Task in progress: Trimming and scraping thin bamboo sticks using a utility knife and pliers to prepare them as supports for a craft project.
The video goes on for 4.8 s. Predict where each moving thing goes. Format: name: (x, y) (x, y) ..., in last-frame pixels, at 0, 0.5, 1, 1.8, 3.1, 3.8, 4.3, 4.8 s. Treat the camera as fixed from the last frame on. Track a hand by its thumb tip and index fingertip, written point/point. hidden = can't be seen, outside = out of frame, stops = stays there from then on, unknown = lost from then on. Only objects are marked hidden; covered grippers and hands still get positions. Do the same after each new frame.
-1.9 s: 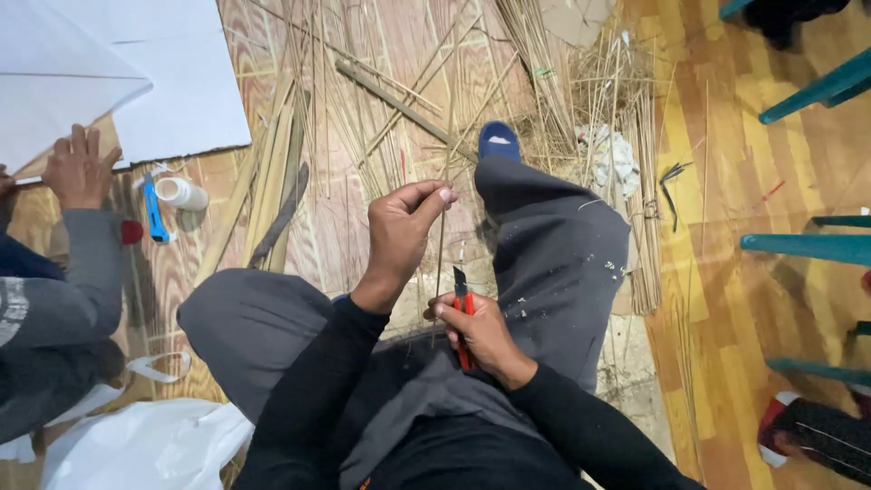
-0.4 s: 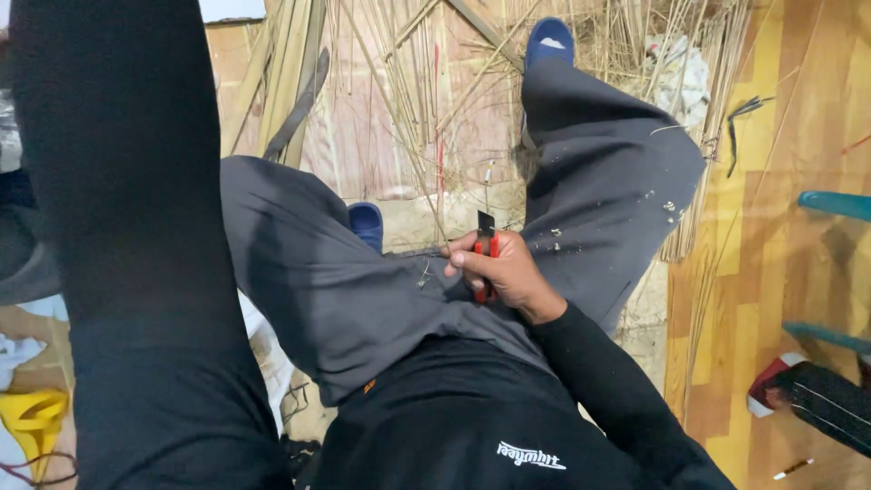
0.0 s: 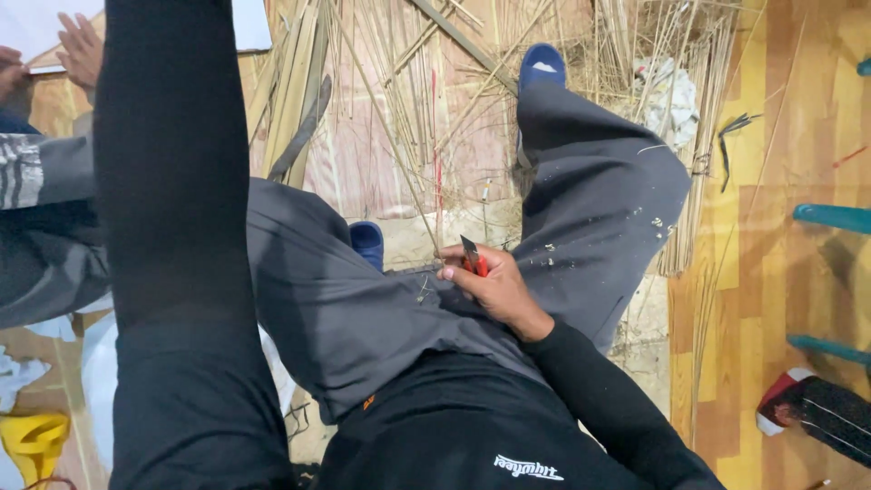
thin bamboo stick: (388, 136) (426, 143) (430, 135) (584, 161) (571, 216) (623, 193) (654, 194) (590, 186)
red utility knife: (475, 268) (484, 261) (480, 262) (674, 158) (648, 211) (802, 192) (792, 184) (727, 136)
left hand: outside (407, 14)/(407, 1) outside/(416, 12) (456, 262)/(457, 256) (492, 264)/(492, 262) (428, 228)/(428, 231) (461, 252)/(467, 248) (534, 236)/(535, 235)
right hand: (443, 273)/(441, 254) (454, 261)/(450, 248) (447, 265)/(445, 236) (671, 114)/(656, 95) (636, 181)/(639, 166) (819, 152)/(815, 152) (812, 144)/(804, 151) (728, 85)/(733, 92)

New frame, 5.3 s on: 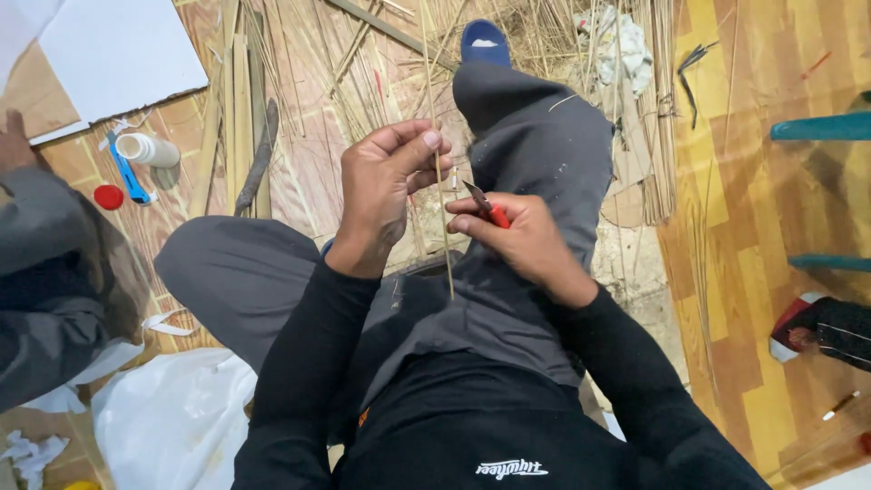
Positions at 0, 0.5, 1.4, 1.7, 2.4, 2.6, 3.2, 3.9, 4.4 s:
thin bamboo stick: (435, 143) (430, 172) (484, 178) (499, 188) (553, 177) (544, 185) (441, 266) (443, 276) (454, 254)
red utility knife: (495, 215) (464, 236) (607, 123) (616, 139) (634, 156) (631, 157) (565, 202) (537, 205) (536, 202)
left hand: (435, 136)/(432, 125) (436, 145)/(433, 136) (344, 307)/(348, 302) (368, 302)/(375, 296) (556, 187)/(563, 180) (545, 195)/(552, 190) (480, 218)/(481, 222) (476, 230)/(478, 228) (478, 226)/(479, 226)
right hand: (450, 218)/(446, 200) (430, 233)/(431, 224) (586, 86)/(580, 80) (597, 106)/(603, 106) (624, 125)/(619, 119) (614, 133)/(612, 124) (521, 205)/(565, 140) (488, 219)/(542, 131) (485, 218)/(543, 133)

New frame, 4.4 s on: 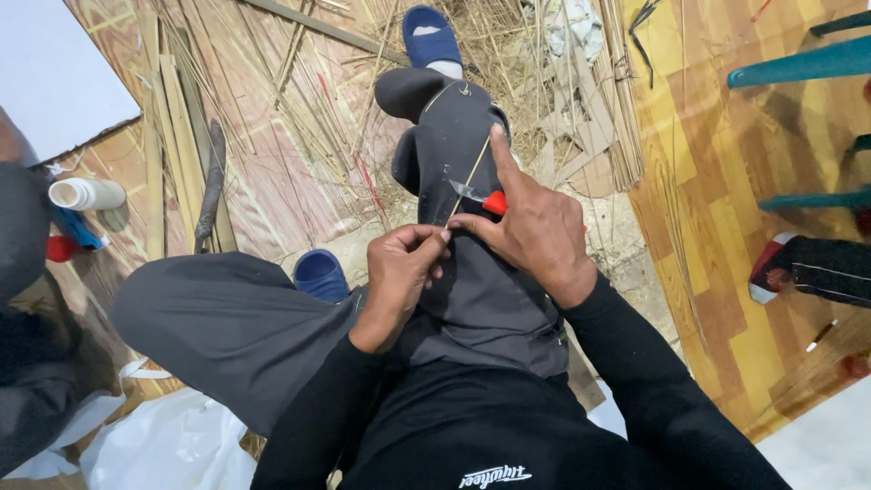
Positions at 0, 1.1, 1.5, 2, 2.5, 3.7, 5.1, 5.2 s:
thin bamboo stick: (425, 265) (481, 257) (506, 217) (523, 194) (474, 245) (533, 191) (559, 206) (563, 202)
red utility knife: (498, 203) (591, 170) (598, 157) (618, 138) (557, 197) (610, 160) (561, 260) (563, 260)
left hand: (445, 234)/(446, 232) (472, 271)/(474, 260) (468, 270)/(471, 266) (438, 295)/(440, 293) (452, 273)/(462, 271) (433, 295)/(437, 291) (493, 308)/(500, 303) (495, 304)/(502, 300)
right hand: (450, 225)/(494, 130) (561, 146)/(559, 145) (570, 130)/(565, 131) (613, 89)/(607, 91) (519, 194)/(515, 185) (588, 129)/(584, 135) (519, 264)/(523, 247) (519, 263)/(524, 246)

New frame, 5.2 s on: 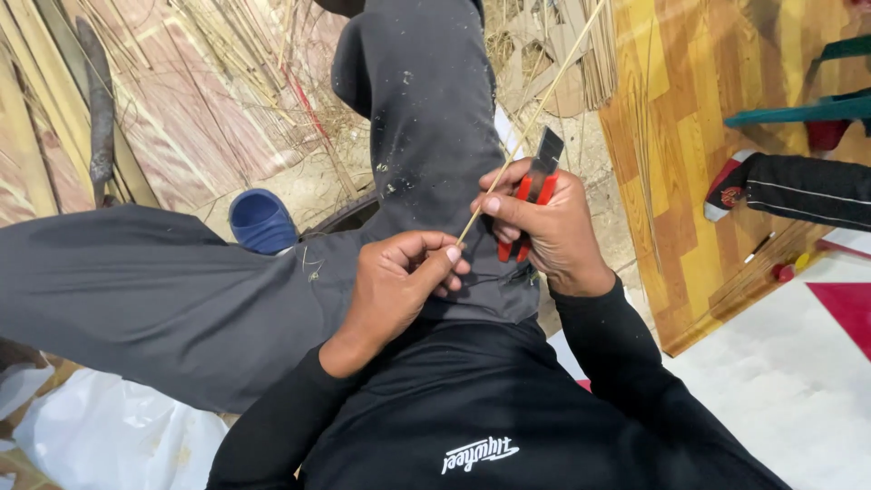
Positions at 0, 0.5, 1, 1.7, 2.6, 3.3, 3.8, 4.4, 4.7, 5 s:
thin bamboo stick: (532, 122) (510, 117) (509, 113) (505, 100) (449, 176) (495, 109) (473, 115) (447, 125) (392, 227) (390, 223)
red utility knife: (531, 195) (517, 204) (524, 185) (558, 109) (566, 84) (536, 127) (521, 131) (507, 151) (503, 143) (480, 151)
left hand: (453, 250)/(461, 243) (459, 235)/(461, 229) (440, 258)/(443, 252) (396, 309)/(400, 308) unknown
right hand: (480, 201)/(485, 179) (468, 206)/(469, 192) (480, 178)/(478, 173) (526, 84)/(513, 89) (536, 48)/(529, 59) (494, 105)/(493, 114) (477, 103)/(475, 115) (474, 148)/(465, 116) (482, 136)/(484, 100) (448, 151)/(452, 121)

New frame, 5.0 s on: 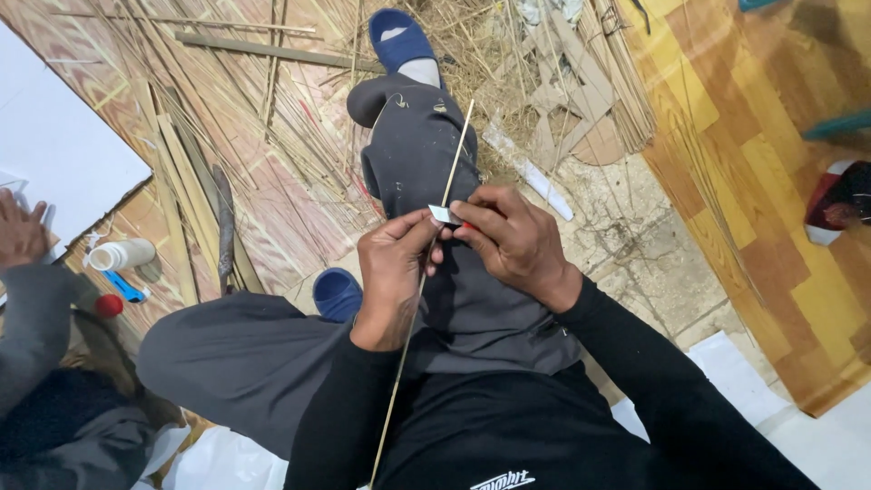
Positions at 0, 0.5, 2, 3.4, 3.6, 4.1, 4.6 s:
thin bamboo stick: (419, 293) (411, 292) (416, 282) (406, 281) (401, 275) (389, 325) (397, 284)
red utility knife: (483, 226) (480, 217) (474, 214) (470, 196) (465, 187) (461, 187) (459, 196)
left hand: (437, 218)/(440, 212) (429, 219)/(430, 211) (430, 226)/(431, 219) (421, 203)/(422, 195) (414, 199)/(416, 192) (402, 264)/(405, 253) (412, 208)/(416, 202)
right hand: (457, 229)/(456, 206) (447, 227)/(445, 207) (444, 226)/(440, 205) (436, 206)/(434, 185) (431, 198)/(427, 176) (428, 196)/(428, 175) (429, 205)/(424, 185)

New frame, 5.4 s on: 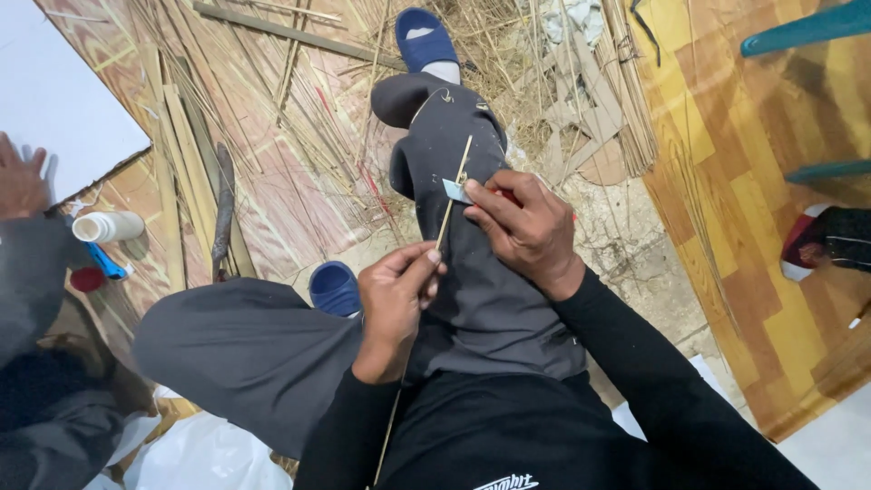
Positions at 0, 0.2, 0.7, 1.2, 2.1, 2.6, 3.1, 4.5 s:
thin bamboo stick: (419, 316) (419, 276) (415, 267) (405, 301) (404, 308) (398, 338) (410, 275) (422, 282)
red utility knife: (504, 201) (498, 198) (500, 175) (500, 176) (500, 179) (504, 181) (517, 196) (502, 200)
left hand: (434, 249)/(437, 241) (443, 196)/(447, 190) (444, 184)/(447, 180) (429, 229)/(432, 223) (425, 239)/(428, 231) (412, 278)/(417, 269) (431, 202)/(433, 194) (443, 212)/(443, 203)
right hand: (469, 204)/(468, 186) (465, 202)/(463, 182) (465, 179)/(464, 159) (463, 181)/(463, 160) (464, 183)/(462, 164) (466, 183)/(468, 161) (488, 188)/(489, 168) (466, 207)/(463, 187)

